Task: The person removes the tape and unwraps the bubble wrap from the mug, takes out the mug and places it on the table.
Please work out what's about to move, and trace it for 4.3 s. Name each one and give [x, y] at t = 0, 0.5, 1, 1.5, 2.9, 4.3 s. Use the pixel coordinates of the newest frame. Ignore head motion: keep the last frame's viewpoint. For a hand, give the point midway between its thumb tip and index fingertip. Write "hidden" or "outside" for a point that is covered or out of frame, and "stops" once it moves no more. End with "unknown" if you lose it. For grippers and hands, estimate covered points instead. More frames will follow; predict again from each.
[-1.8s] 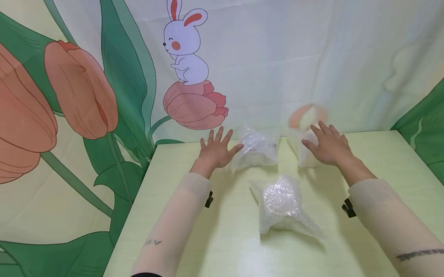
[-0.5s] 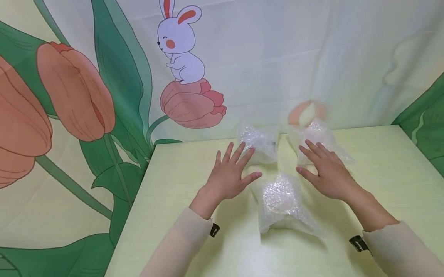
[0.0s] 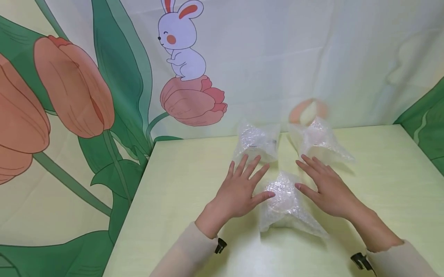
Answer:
clear bubble wrap sheet: [284, 205] [284, 205] [284, 205] [291, 199] stops
left hand: [261, 175] [276, 195] [274, 195] [275, 190] stops
right hand: [282, 170] [281, 182] unknown

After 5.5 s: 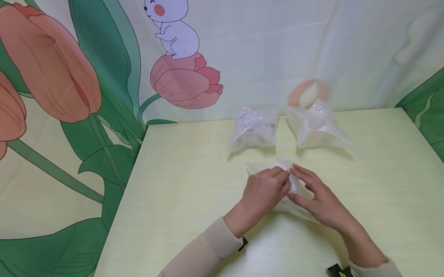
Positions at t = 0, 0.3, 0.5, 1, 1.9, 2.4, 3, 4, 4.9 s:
clear bubble wrap sheet: [291, 189] [291, 190] [292, 190] [286, 191] [280, 193] [273, 194] [270, 194] stops
left hand: [272, 174] [273, 174] [273, 173] [270, 171] [259, 169] [240, 171] [230, 168] [238, 173] [245, 183]

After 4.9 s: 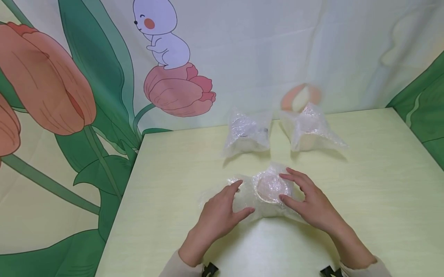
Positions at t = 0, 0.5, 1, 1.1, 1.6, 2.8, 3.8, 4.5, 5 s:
left hand: [240, 188] [238, 191] [231, 198] [229, 198] [224, 202] [224, 198] [253, 182] [257, 179] [258, 179]

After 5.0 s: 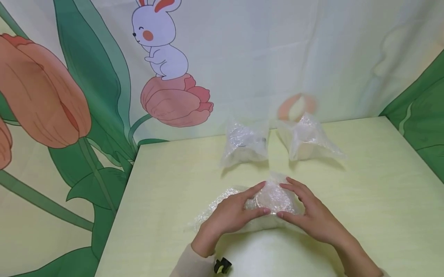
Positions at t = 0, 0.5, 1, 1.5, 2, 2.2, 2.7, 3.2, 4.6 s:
right hand: [268, 192] [273, 187] [276, 186] [278, 185] [282, 183] [284, 183] [289, 181] [293, 180] [311, 178]

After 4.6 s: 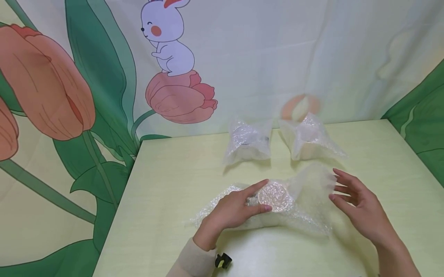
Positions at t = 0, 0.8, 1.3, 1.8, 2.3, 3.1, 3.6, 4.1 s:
right hand: [313, 178] [316, 176] [288, 185] [284, 184] [285, 183] [290, 181] [293, 181] [297, 182]

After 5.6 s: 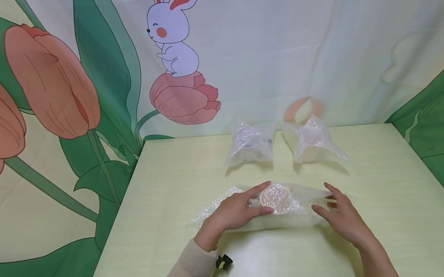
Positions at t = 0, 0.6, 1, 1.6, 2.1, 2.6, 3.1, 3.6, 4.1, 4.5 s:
clear bubble wrap sheet: [279, 207] [279, 208] [279, 209] [280, 208] [277, 210] [277, 212] [276, 216] [274, 220] [274, 227] [273, 228]
left hand: [261, 188] [261, 189] [261, 189] [259, 186] [256, 188] [251, 183] [248, 182] [242, 183] [245, 199] [245, 208]
right hand: [302, 187] [303, 187] [299, 186] [287, 193] [284, 195] [283, 210] [284, 217] [284, 217] [286, 213] [285, 212]

